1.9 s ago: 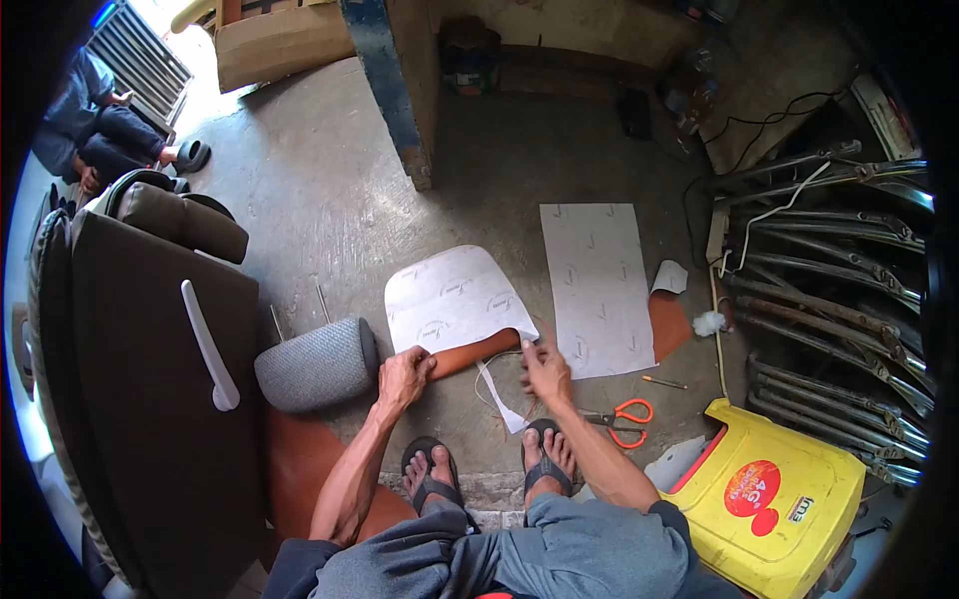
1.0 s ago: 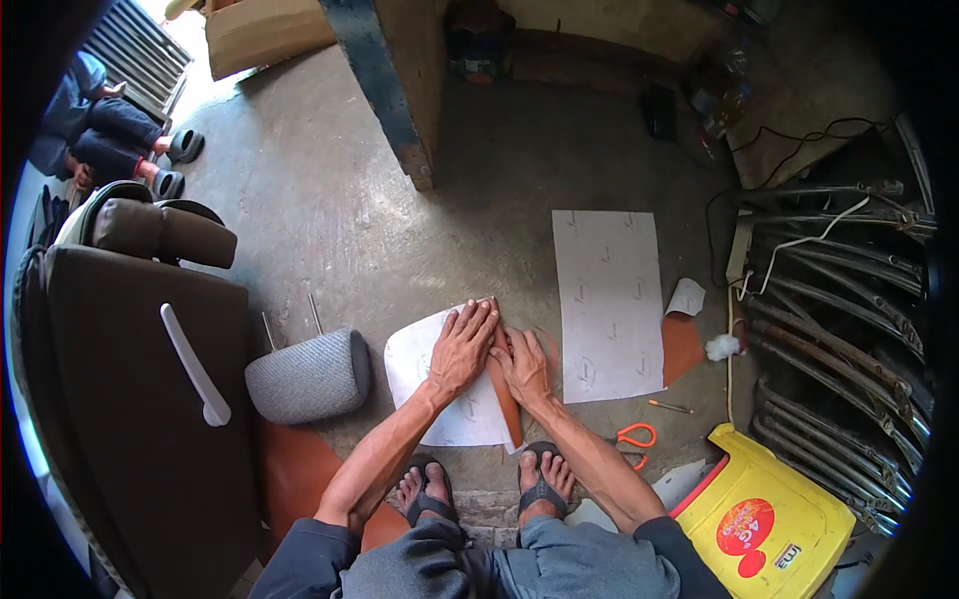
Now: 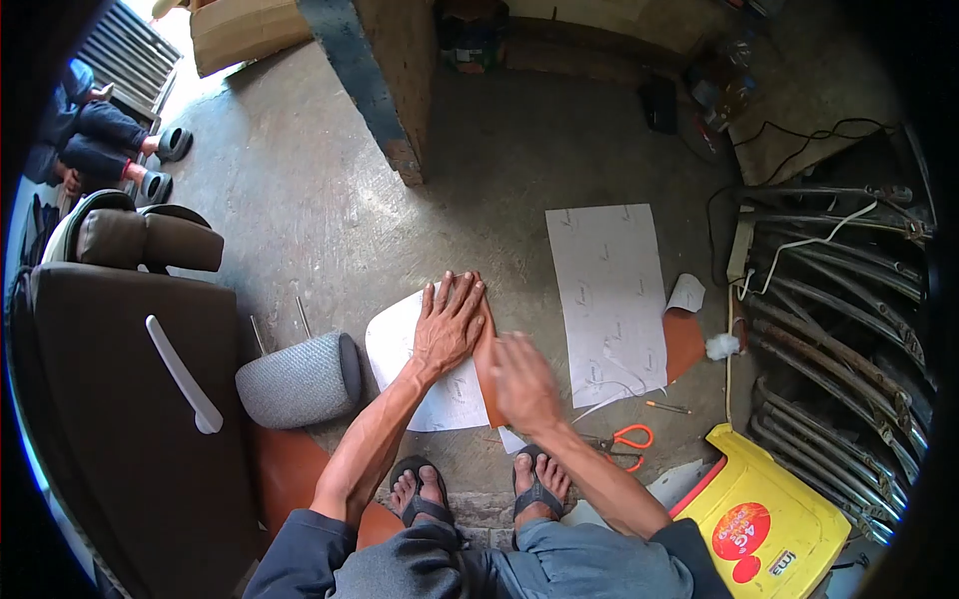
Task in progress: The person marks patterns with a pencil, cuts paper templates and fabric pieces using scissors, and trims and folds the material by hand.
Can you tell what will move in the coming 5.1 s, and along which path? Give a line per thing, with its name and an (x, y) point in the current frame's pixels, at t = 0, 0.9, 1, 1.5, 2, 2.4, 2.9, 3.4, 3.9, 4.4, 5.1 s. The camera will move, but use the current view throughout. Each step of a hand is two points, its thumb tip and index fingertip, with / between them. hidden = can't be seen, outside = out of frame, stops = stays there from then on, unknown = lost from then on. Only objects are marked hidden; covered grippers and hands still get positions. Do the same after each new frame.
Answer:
pencil with yellow end: (668, 407) (668, 407) (668, 407) (668, 407) (668, 407) (665, 404) (498, 346) (481, 319) (473, 275) (470, 308) (596, 316)
left hand: (479, 320)/(478, 282) (485, 321)/(478, 281) (485, 319)/(476, 277) (494, 332)/(482, 298) (504, 352)/(486, 312) (504, 370)/(483, 331) (506, 374)/(482, 339) (505, 375)/(492, 345) (504, 378)/(495, 339) (505, 379)/(495, 342) (503, 385)/(480, 343)
right hand: (496, 373)/(502, 340) (467, 385)/(485, 339) (473, 396)/(490, 351) unknown

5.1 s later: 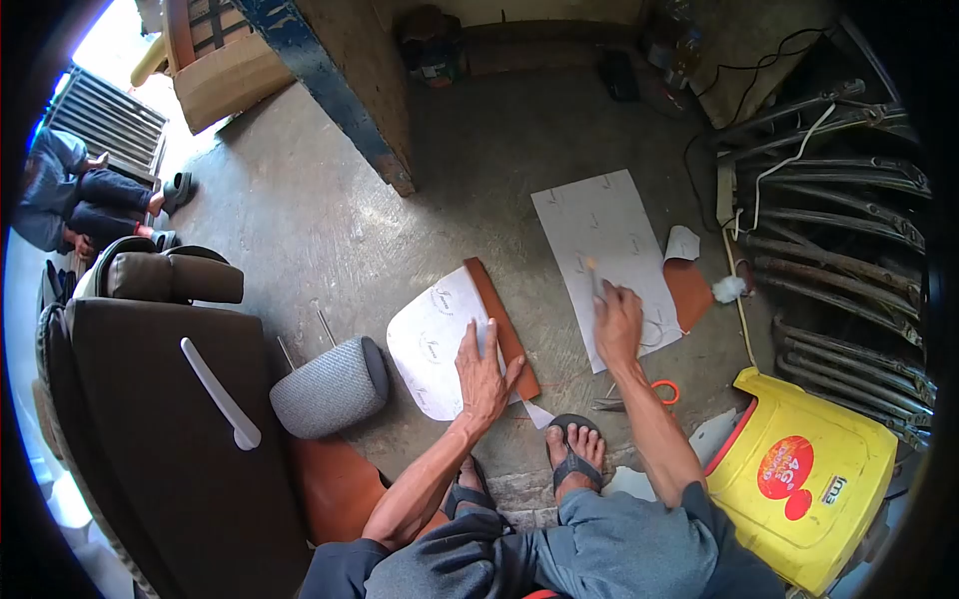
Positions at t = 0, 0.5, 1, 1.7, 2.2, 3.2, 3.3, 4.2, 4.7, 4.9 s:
rounded brown leather panel with white backing: (457, 341) (467, 333) (448, 320) (449, 319) (450, 320) (462, 330) (462, 330) (477, 345) stops
orange-handled scissors: (655, 395) (645, 407) (621, 429) (545, 418) (538, 416) (534, 411) (534, 411) (541, 405) (549, 394) (551, 391)
pencil with yellow end: (596, 280) (641, 329) stops
left hand: (519, 358)/(489, 321) (528, 384)/(519, 349) (491, 372)/(487, 363) (518, 366)/(527, 367) (522, 368)/(528, 370) (530, 384)/(536, 386) (530, 386)/(536, 387) (540, 407)/(547, 409) (541, 413)/(546, 418) (540, 419)/(546, 422)
right hand: (602, 300)/(607, 282) (639, 414)/(645, 389) (623, 443)/(638, 415) (541, 411)/(550, 419) (532, 406)/(545, 416) (531, 399)/(544, 414) (531, 400)/(543, 415) (540, 390)/(546, 408) (539, 383)/(550, 397) (541, 378)/(548, 394)

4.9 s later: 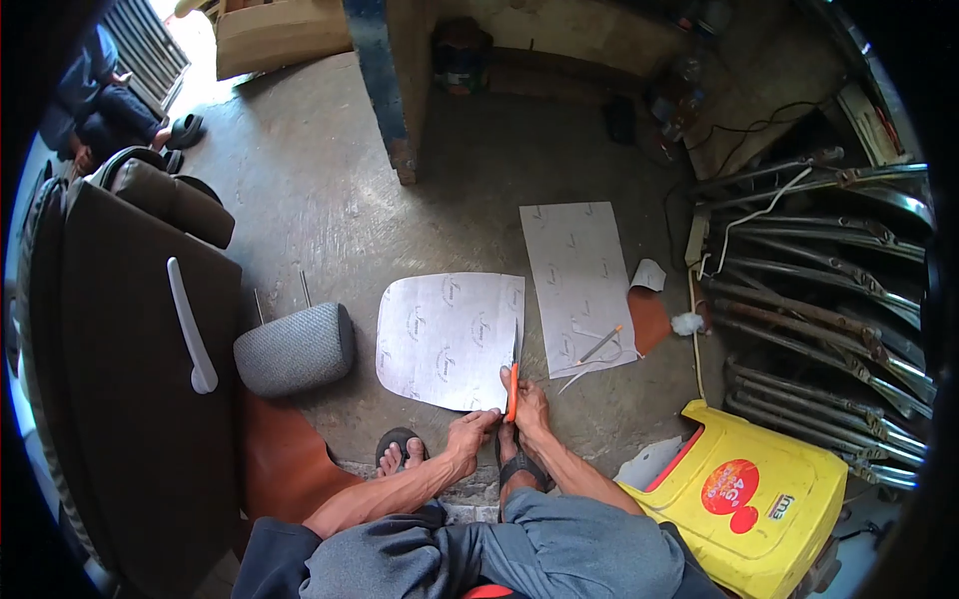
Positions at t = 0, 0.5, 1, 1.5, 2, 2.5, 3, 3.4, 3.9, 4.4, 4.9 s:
rounded brown leather panel with white backing: (448, 338) (449, 338) (447, 339) (447, 341) (446, 342) (443, 344) (443, 349) (443, 349) (440, 353) (449, 349) (332, 388)
orange-handled scissors: (514, 377) (517, 366) (516, 360) (515, 360) (515, 350) (514, 341) (543, 344) (623, 379) stops
grey fabric headrest: (294, 350) (294, 350) (294, 350) (294, 350) (294, 350) (294, 350) (294, 350) (294, 350) (296, 350) (289, 284) (289, 284)
white offcut with triangular end: (495, 411) (495, 411) (495, 411) (495, 411) (495, 411) (495, 411) (495, 411) (495, 411) (512, 387) hidden hidden
left hand: (496, 411)/(500, 416) (492, 415)/(494, 419) (486, 414)/(490, 417) (487, 417)/(490, 420) (482, 418)/(485, 421) (476, 421)/(480, 423) (469, 423)/(474, 427) (431, 411)/(438, 415) (321, 374)/(296, 386) (393, 346)/(363, 331) (297, 411)/(302, 395)
right hand: (504, 369)/(506, 389) (501, 360)/(508, 377) (503, 353)/(506, 370) (500, 354)/(506, 369) (503, 341)/(505, 363) (503, 333)/(510, 355) (537, 333)/(541, 346) (546, 376)/(581, 347) (528, 397)/(527, 388) (554, 345)/(566, 318) (533, 307)/(545, 287)

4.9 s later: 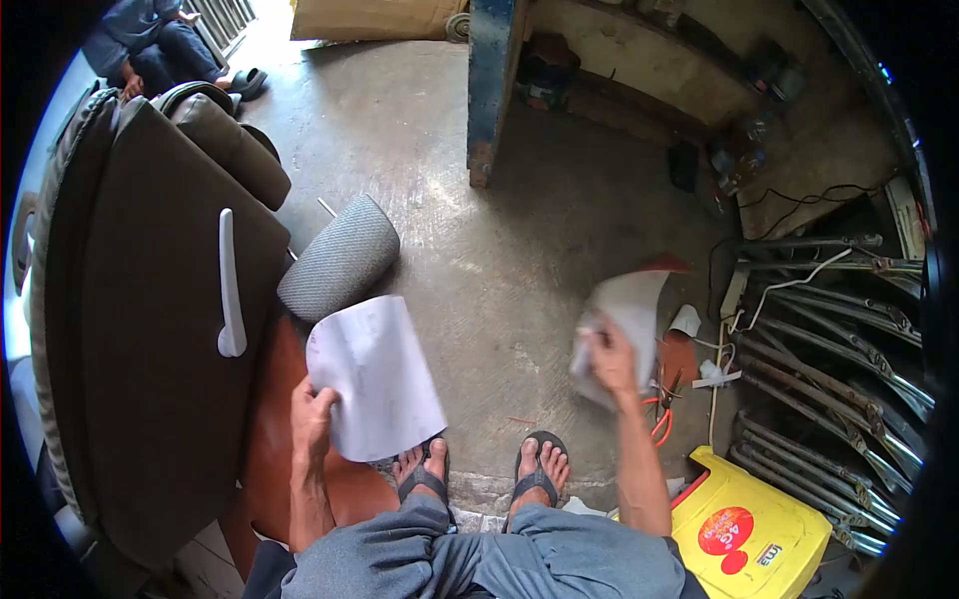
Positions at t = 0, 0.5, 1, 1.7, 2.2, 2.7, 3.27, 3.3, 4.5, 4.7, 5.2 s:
rounded brown leather panel with white backing: (375, 377) (453, 391) (467, 321) (481, 339) (495, 345) (688, 364) (666, 393) (667, 394) (553, 409) (547, 416) (592, 396)
small rectangular white-backed leather sheet: (626, 322) (624, 366) stops
large brown leather sheet with white backing: (277, 434) (277, 434) (277, 434) (277, 434) (277, 434) (282, 453) (283, 445) (287, 441) (445, 355) (438, 343) (469, 319)
left hand: (333, 395)/(341, 380) (427, 396)/(470, 363) (473, 249)/(482, 224) (420, 330)/(406, 305) (438, 339)/(423, 316) (337, 420)/(318, 417) (350, 407)/(342, 405) (357, 403)/(349, 401) (412, 442)/(419, 420) (416, 423)/(425, 412) (586, 160)/(632, 141)
right hand: (586, 333)/(598, 315) (488, 431)/(482, 385) (515, 339)/(515, 334) (537, 360)/(538, 366) (559, 355)/(569, 351) (712, 373)/(719, 372) (732, 377)/(734, 375) (732, 377)/(734, 375) (577, 422)/(553, 398) (505, 464)/(508, 433) (607, 323)/(599, 325)

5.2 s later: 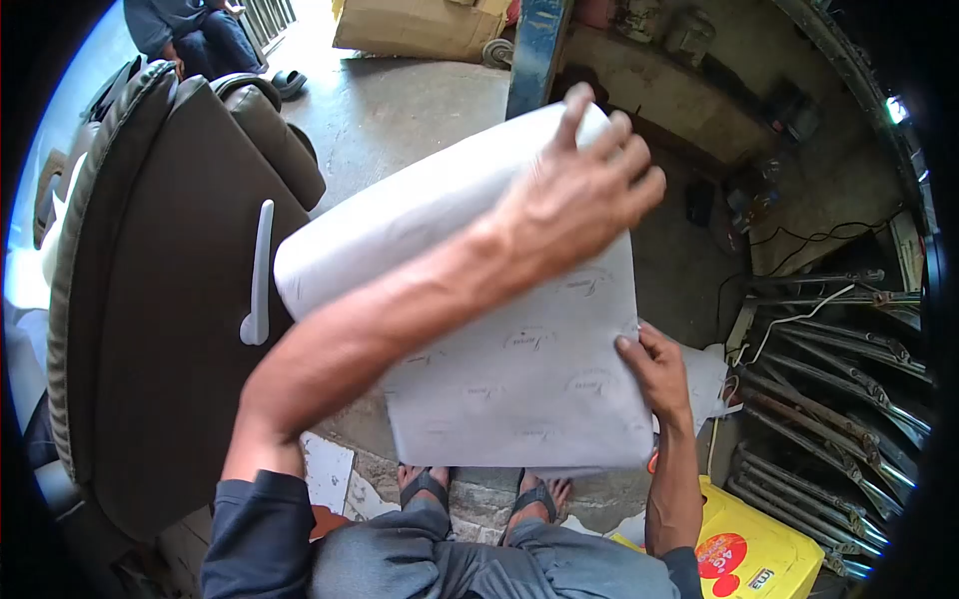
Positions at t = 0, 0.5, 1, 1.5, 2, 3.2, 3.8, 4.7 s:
rounded brown leather panel with white backing: (599, 415) (651, 391) (507, 348) (572, 329) (488, 339) stops
large brown leather sheet with white backing: (502, 322) (526, 307) (529, 265) stops
irregular white-backed leather remnant: (255, 498) (255, 498) (255, 498) (255, 498) (255, 498) (258, 442) (334, 435) (303, 439)
long curled leather offcut strip: hidden (364, 337) (364, 337) (364, 337) (392, 349) (394, 123) (321, 132) (339, 205)
left hand: (614, 190)/(654, 176) (469, 396)/(471, 358) (426, 341)/(444, 346) (525, 353)/(514, 314) (393, 349)/(388, 344) (400, 86)/(401, 69) (379, 246)/(365, 200) (358, 334)/(353, 330)
right hand: (620, 341)/(613, 344) (660, 360)/(663, 343) (567, 367)/(590, 337) (532, 358)/(538, 320) (534, 402)/(548, 375) (546, 407)/(551, 380) (545, 407)/(553, 380) (661, 450)/(688, 442)

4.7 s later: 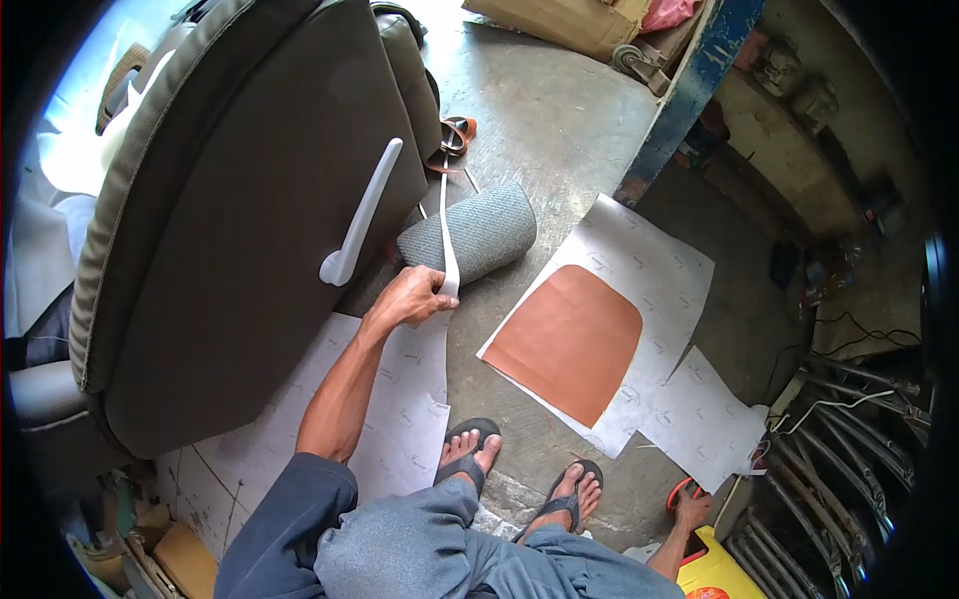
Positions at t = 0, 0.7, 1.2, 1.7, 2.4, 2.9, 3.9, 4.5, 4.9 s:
orange-handled scissors: (686, 493) (631, 454) (466, 356) (468, 384) (581, 459) (636, 529) stops
irregular white-backed leather remnant: (382, 404) (374, 390) (361, 397) (373, 385) (367, 403) (290, 435) stops
left hand: (454, 303)/(447, 297) (452, 303)/(445, 297) (449, 312)/(438, 305) (501, 314)/(485, 307) (444, 387)/(446, 356) (280, 431)/(273, 419) (520, 350)/(513, 343) (515, 355)/(501, 342) (507, 359)/(498, 357)
right hand: (683, 491)/(708, 491) (617, 460)/(634, 451) (466, 375)/(480, 331) (463, 400)/(494, 385) (563, 472)/(583, 455) (630, 527)/(636, 528) (591, 402)/(611, 399) (601, 411)/(616, 405) (605, 415)/(610, 415)

